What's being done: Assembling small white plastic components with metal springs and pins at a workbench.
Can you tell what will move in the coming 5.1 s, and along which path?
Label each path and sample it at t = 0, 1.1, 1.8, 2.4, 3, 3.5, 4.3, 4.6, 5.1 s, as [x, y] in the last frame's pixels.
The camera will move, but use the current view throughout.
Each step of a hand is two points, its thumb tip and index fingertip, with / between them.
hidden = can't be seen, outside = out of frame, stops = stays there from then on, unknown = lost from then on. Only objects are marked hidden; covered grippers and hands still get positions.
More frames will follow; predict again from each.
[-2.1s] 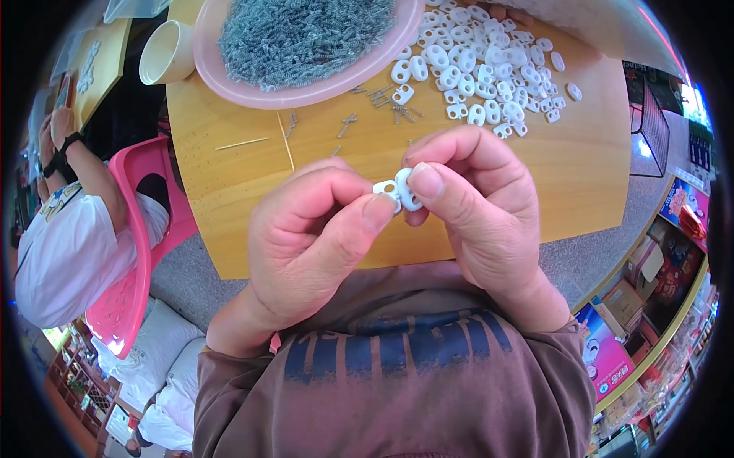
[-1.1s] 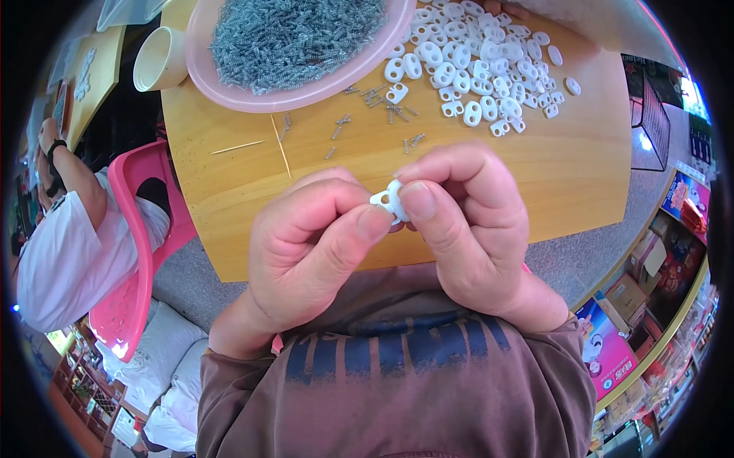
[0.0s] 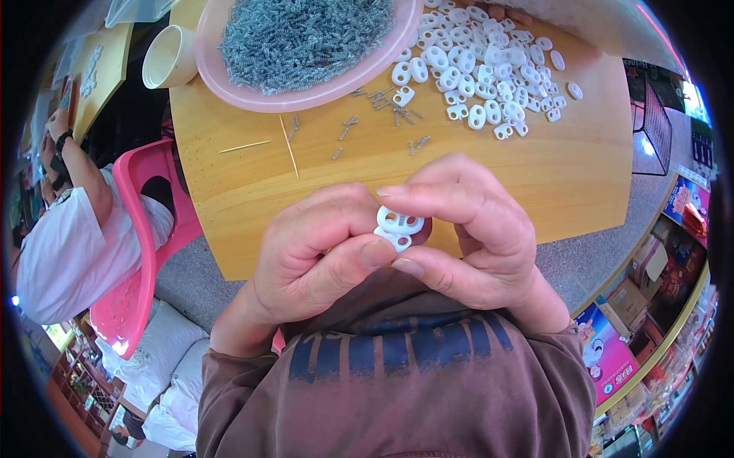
white oval cord lock housing: [400, 221] [392, 224] [392, 232] [392, 236] [390, 235] [401, 225] [402, 223] [401, 230] [402, 236]
left hand: [383, 249]/[388, 246] [382, 255]/[369, 217] [386, 260]/[371, 215] [385, 261]/[367, 229] [384, 251]/[371, 225] [389, 248]/[378, 208] [391, 248]/[381, 206] [391, 253]/[379, 217] [396, 256]/[384, 223]
right hand: [401, 264]/[387, 194] [398, 257]/[384, 194] [403, 265]/[383, 210] [405, 259]/[384, 213] [411, 253]/[387, 220] [415, 249]/[392, 201] [411, 256]/[395, 197] [407, 258]/[394, 207] [414, 257]/[401, 219]

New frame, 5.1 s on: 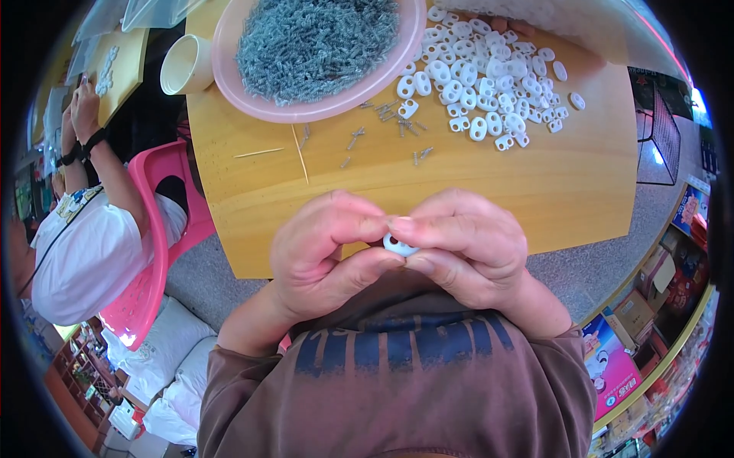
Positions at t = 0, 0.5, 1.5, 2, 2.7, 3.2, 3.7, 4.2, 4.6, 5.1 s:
white two-hole cord lock plunger: [399, 250] [398, 245] [348, 236] [356, 245] [357, 247] [358, 242] [357, 244] [358, 244] [355, 241] [360, 227]
white oval cord lock housing: [400, 242] [400, 231] [349, 220] [355, 228] [357, 231] [359, 226] [357, 228] [359, 229] [360, 225] [362, 212]
left hand: [395, 260]/[385, 229] [397, 267]/[383, 211] [347, 253]/[324, 195] [352, 261]/[334, 204] [354, 260]/[339, 212] [354, 256]/[339, 208] [354, 255]/[340, 214] [359, 265]/[340, 211] [368, 253]/[346, 203] [368, 236]/[357, 183]
right hand: [411, 262]/[399, 226] [410, 270]/[394, 208] [367, 255]/[334, 190] [374, 264]/[340, 201] [367, 265]/[337, 205] [370, 260]/[340, 205] [381, 242]/[345, 207] [381, 242]/[350, 210] [381, 242]/[365, 183] [385, 224]/[371, 160]

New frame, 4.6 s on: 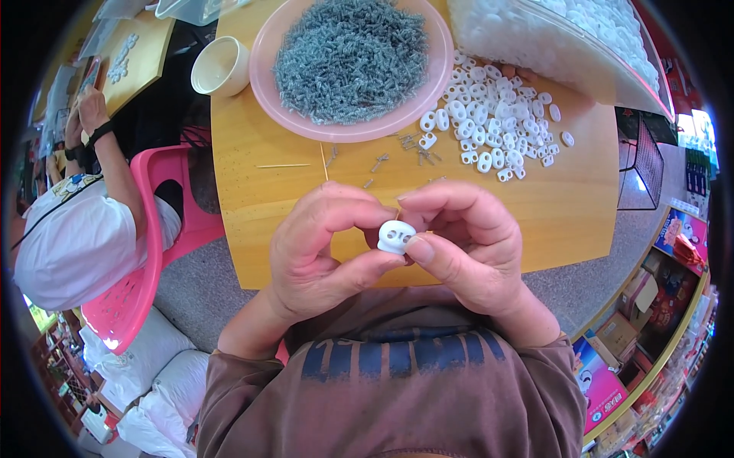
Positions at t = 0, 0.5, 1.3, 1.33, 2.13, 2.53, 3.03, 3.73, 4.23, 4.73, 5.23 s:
small metal coil spring: hidden hidden hidden hidden hidden hidden hidden hidden hidden [455, 192] [487, 221]
left hand: [397, 261]/[385, 214] [398, 245]/[399, 197] outside outside [328, 211]/[325, 202] [396, 199]/[398, 183] [433, 201]/[442, 188] [443, 185]/[446, 179] [431, 182]/[438, 170] [436, 195]/[447, 193] [470, 225]/[479, 217]
right hand: [415, 249]/[406, 197] [419, 234]/[410, 179] [520, 189]/[530, 170] [519, 188]/[529, 169] [471, 143]/[469, 122] [490, 170]/[490, 148] [500, 195]/[502, 179] [495, 202]/[500, 188] [491, 202]/[498, 190] [492, 203]/[499, 188] [491, 231]/[490, 215]

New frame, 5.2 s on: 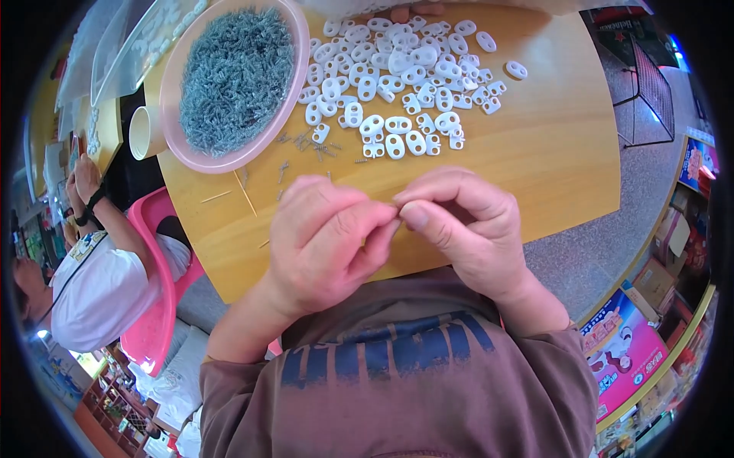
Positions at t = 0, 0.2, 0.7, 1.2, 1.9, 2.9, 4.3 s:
small metal coil spring: [398, 210] hidden hidden hidden [381, 210] [356, 227] hidden
white two-hole cord lock plunger: [373, 150] [373, 150] [380, 144] [372, 168] [357, 221] [349, 231] [356, 224]
left hand: [382, 218]/[379, 210] [364, 169]/[360, 157] [372, 156]/[369, 143] [367, 143]/[370, 133] [347, 232]/[345, 183] [341, 248]/[324, 214] [349, 233]/[337, 222]
right hand: [408, 220]/[402, 201] [429, 194]/[424, 185] [424, 186]/[424, 172] [451, 172]/[444, 160] [404, 189]/[391, 190] [375, 211]/[365, 209] [372, 226]/[374, 219]

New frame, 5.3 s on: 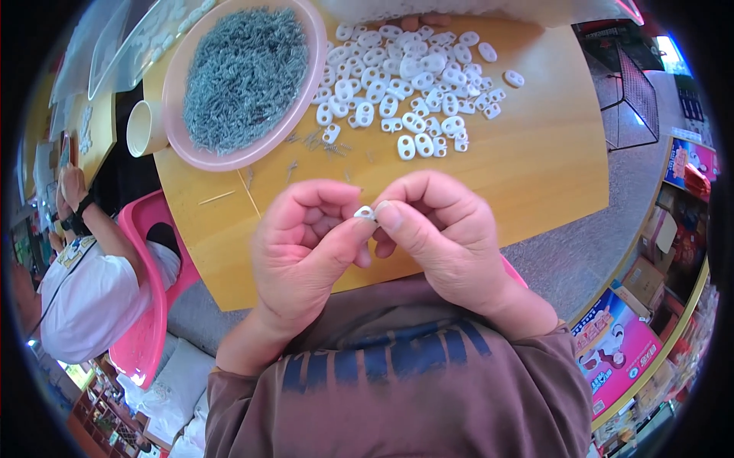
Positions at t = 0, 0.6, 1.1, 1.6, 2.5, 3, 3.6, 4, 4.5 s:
small metal coil spring: [375, 213] [360, 209] [320, 206] [275, 185] [279, 166] [286, 173] stops
white two-hole cord lock plunger: [365, 214] [344, 210] [309, 213] [260, 194] [267, 174] [275, 180] stops
white oval cord lock housing: [423, 144] [423, 144] [394, 124] [357, 100] [302, 149] [302, 161] [302, 166] stops
left hand: [365, 225]/[353, 197] [338, 214]/[340, 211] [301, 218]/[301, 214] [250, 199]/[253, 193] [252, 172]/[261, 176] [260, 175]/[268, 178] [266, 178]/[270, 183] [273, 179]/[274, 181] [276, 181]/[274, 185]
right hand: [391, 212]/[380, 207] [374, 210]/[369, 197] [424, 126]/[422, 110] [350, 116]/[351, 88] [306, 132]/[294, 117] [306, 132]/[294, 132] [307, 141]/[295, 138] [301, 148]/[293, 140] [303, 150]/[295, 145]

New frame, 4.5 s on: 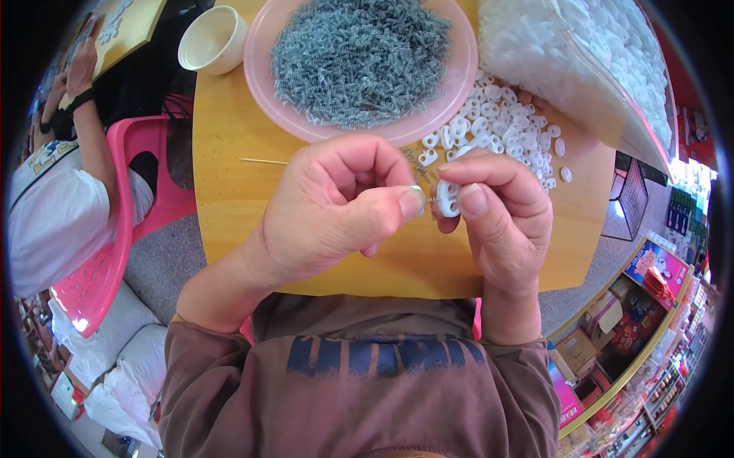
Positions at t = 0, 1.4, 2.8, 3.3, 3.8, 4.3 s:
white two-hole cord lock plunger: [417, 198] [417, 196] [421, 201] [424, 201] [426, 208] [436, 220]
white oval cord lock housing: [447, 198] [439, 196] [444, 197] [449, 200] [464, 203] [455, 204]
left hand: [417, 197]/[405, 197] [414, 193]/[408, 197] [406, 189]/[408, 193] [408, 197]/[413, 195] [413, 212]/[415, 187] [420, 219]/[415, 170]
right hand: [472, 190]/[447, 172] [455, 193]/[436, 174] [452, 195]/[439, 170] [457, 194]/[439, 169] [477, 202]/[461, 182] [471, 212]/[442, 185]

